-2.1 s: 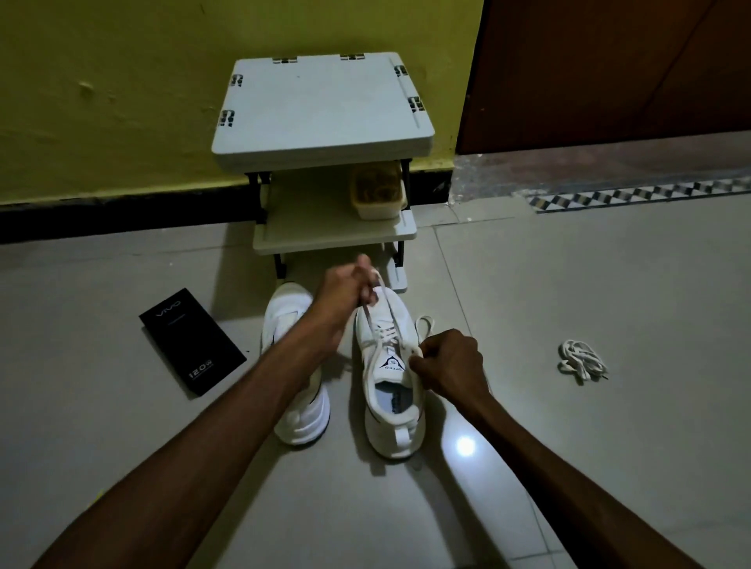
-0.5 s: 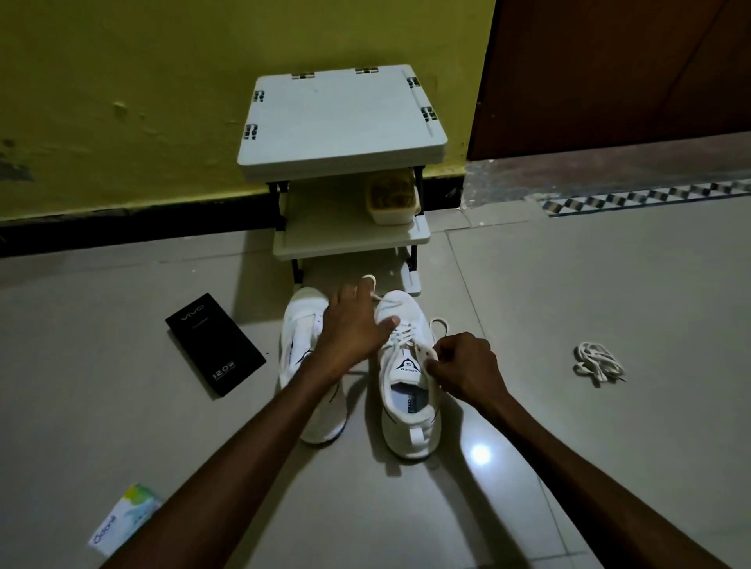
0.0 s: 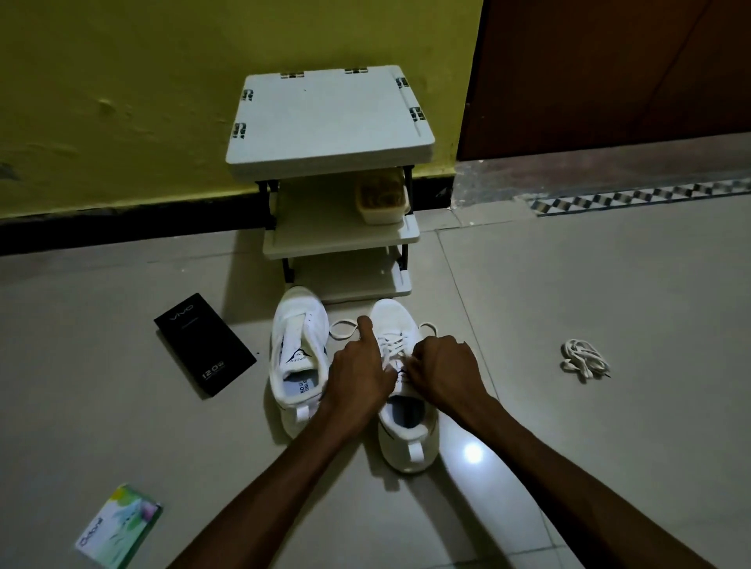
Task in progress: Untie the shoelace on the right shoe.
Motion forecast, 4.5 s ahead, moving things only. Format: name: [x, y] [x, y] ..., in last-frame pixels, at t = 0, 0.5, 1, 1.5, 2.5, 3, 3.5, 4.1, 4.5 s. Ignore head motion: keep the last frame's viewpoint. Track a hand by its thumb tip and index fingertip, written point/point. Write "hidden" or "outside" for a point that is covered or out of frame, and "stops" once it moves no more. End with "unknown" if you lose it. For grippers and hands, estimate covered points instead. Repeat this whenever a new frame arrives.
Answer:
white shoelace: [393, 348] [391, 347] [403, 338] [383, 341] [440, 326] [399, 350] [390, 341] [392, 344] [387, 339]
left hand: [395, 359]/[369, 323] [382, 362]/[362, 330] [382, 362]/[368, 327] [386, 358]/[368, 324] [383, 364]/[364, 332] [386, 360]/[396, 338] [379, 337]/[380, 323] [392, 315]/[394, 335] [387, 291]/[396, 308]
right hand: [406, 359]/[424, 366] [401, 352]/[403, 339] [421, 317]/[434, 324] [386, 354]/[391, 347] [439, 264]/[437, 270] [401, 356]/[421, 358] [422, 369]/[431, 377] stops

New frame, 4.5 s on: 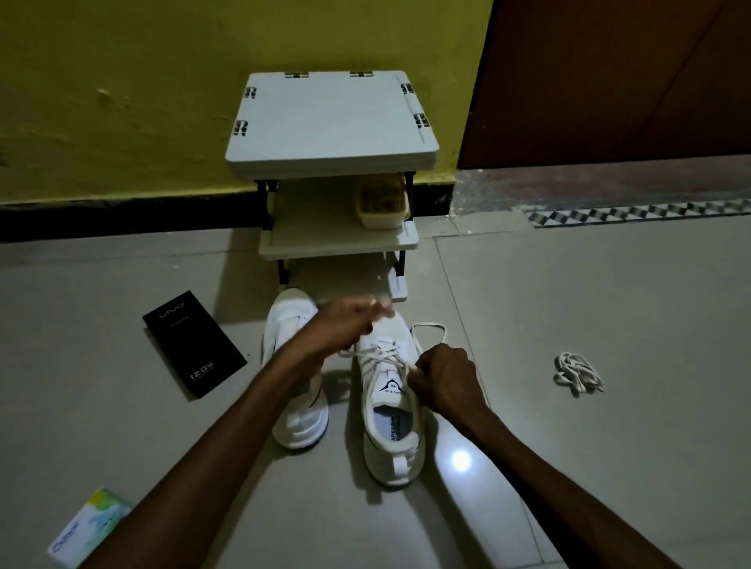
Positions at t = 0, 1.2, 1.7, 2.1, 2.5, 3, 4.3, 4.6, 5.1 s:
white shoelace: [383, 346] [388, 350] [393, 355] [373, 355] [400, 348] [375, 347] [374, 350] [375, 349] [412, 328]
left hand: [385, 298]/[393, 315] [378, 358]/[364, 338] [368, 357]/[362, 369] [370, 359]/[368, 367] [368, 365]/[361, 374] [368, 365]/[359, 377] [373, 363]/[363, 374] [370, 367]/[361, 378] [374, 364]/[373, 337]
right hand: [413, 377]/[425, 386] [413, 374]/[425, 385] [412, 372]/[418, 370] [392, 379]/[397, 369] [436, 333]/[438, 331] [388, 339]/[391, 334] [382, 360]/[383, 354] [385, 343]/[390, 336] [421, 306]/[431, 300]

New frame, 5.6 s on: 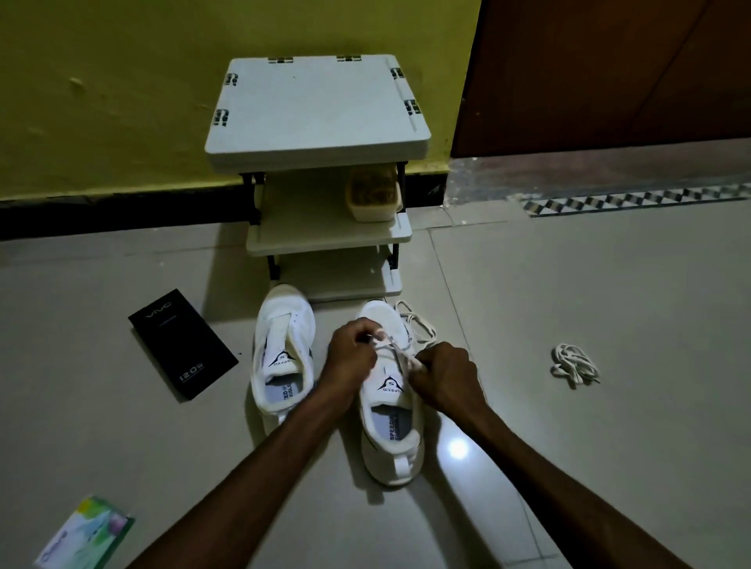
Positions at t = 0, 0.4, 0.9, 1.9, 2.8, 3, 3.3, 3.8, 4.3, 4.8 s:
white shoelace: [394, 341] [400, 348] [388, 322] [394, 348] [377, 344] [384, 346] [384, 346] [380, 344] [377, 343] [369, 346]
left hand: [364, 359]/[382, 338] [392, 353]/[374, 364] [387, 273]/[397, 302] [394, 342]/[378, 326] [359, 326]/[333, 303] [387, 355]/[356, 324] [380, 351]/[349, 326] [373, 353]/[354, 343] [362, 358]/[353, 361] [368, 354]/[356, 363]
right hand: [415, 374]/[424, 383] [408, 378]/[419, 382] [412, 380]/[422, 383] [405, 378]/[419, 380] [396, 370]/[416, 371] [393, 364]/[410, 366] [392, 365]/[417, 376] [390, 348]/[390, 334] [388, 328]/[399, 324] [372, 346]/[375, 335]

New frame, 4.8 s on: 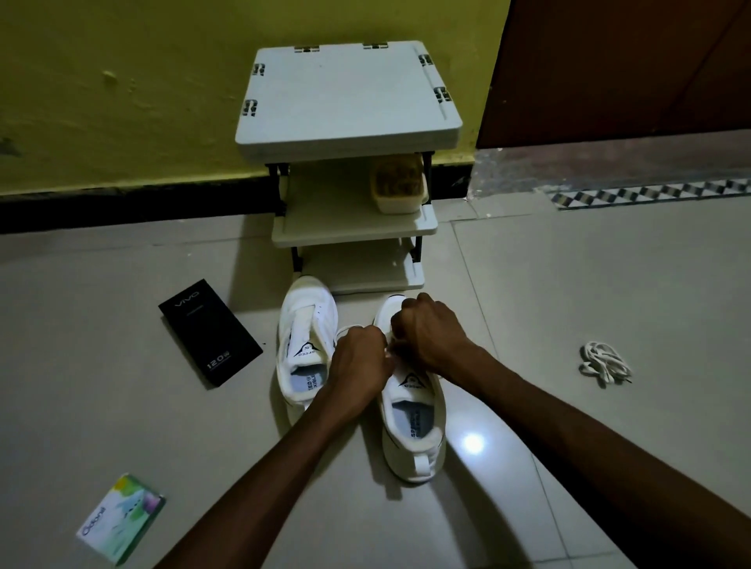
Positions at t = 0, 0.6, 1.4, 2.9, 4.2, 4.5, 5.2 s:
white shoelace: [392, 339] [397, 333] [412, 325] [419, 293] [409, 336] [404, 337] [401, 321]
left hand: [391, 347]/[379, 356] [391, 354]/[383, 361] [383, 356]/[372, 366] [384, 363]/[375, 370] [387, 354]/[407, 340] [391, 352]/[398, 328] [379, 284]/[387, 287]
right hand: [395, 339]/[398, 328] [402, 327]/[408, 328] [410, 304]/[412, 324] [439, 253]/[431, 247] [413, 352]/[424, 351] [425, 364]/[433, 363] [425, 365]/[439, 363]

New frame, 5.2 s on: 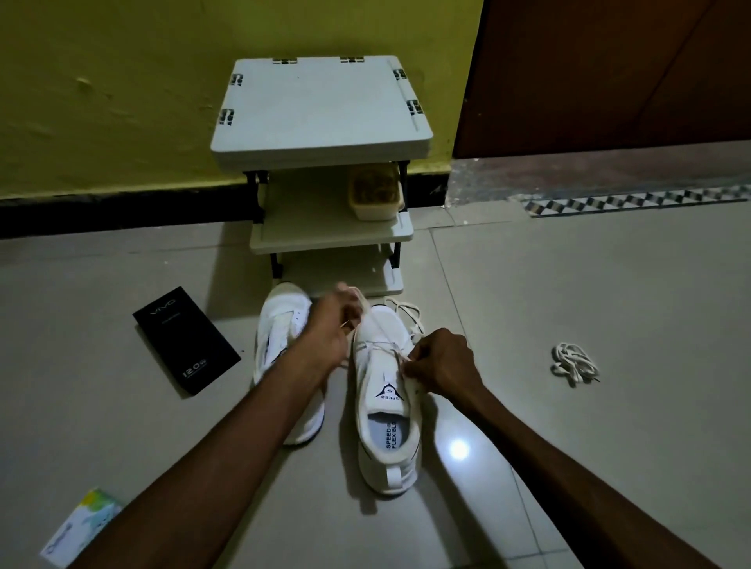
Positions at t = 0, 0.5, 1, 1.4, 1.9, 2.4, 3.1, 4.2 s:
white shoelace: [378, 325] [381, 303] [373, 322] [386, 316] [385, 340] [361, 327] [369, 339] [372, 327]
left hand: [357, 290]/[364, 292] [380, 269]/[402, 274] [351, 282]/[354, 281] [388, 310]/[387, 313] [370, 324]/[343, 305] [367, 365]/[360, 359] [367, 370]/[361, 360] [354, 371]/[347, 365]
right hand: [403, 368]/[417, 367] [405, 366]/[416, 365] [402, 368]/[415, 364] [404, 369]/[416, 366] [387, 344]/[388, 340] [379, 341]/[378, 336] [375, 338]/[387, 343] [391, 335]/[386, 334]

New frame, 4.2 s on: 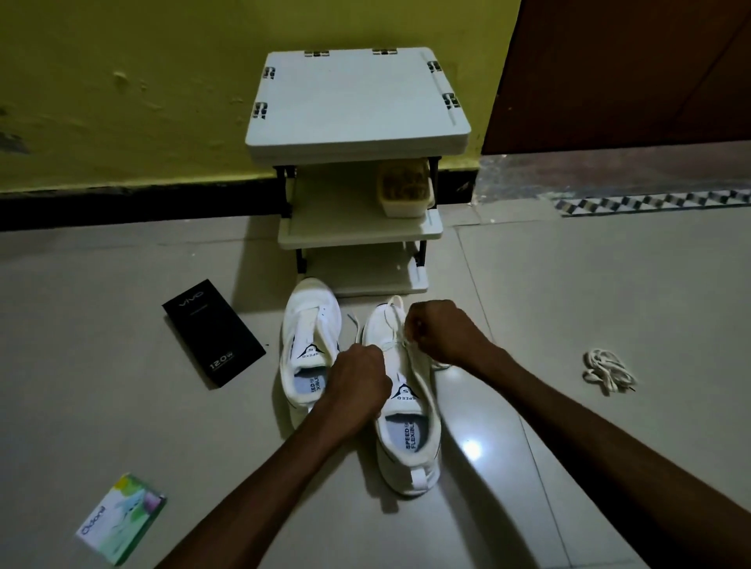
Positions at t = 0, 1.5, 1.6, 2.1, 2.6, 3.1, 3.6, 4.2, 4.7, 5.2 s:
white shoelace: [398, 326] [381, 325] [381, 326] [388, 328] [415, 324] [417, 322] [440, 279] [403, 331] [415, 324] [397, 337]
left hand: [380, 371]/[372, 364] [387, 370]/[378, 362] [388, 372]/[380, 352] [383, 367]/[378, 343] [388, 372]/[383, 349] [398, 361]/[397, 348] [397, 364]/[400, 354] stops
right hand: [417, 335]/[412, 334] [397, 341]/[389, 326] [396, 343]/[390, 328] [415, 346]/[421, 344] [429, 328]/[436, 313] [431, 351]/[427, 355] [453, 230]/[443, 227] [412, 326]/[414, 330] [417, 299]/[422, 304] [416, 335]/[421, 339]

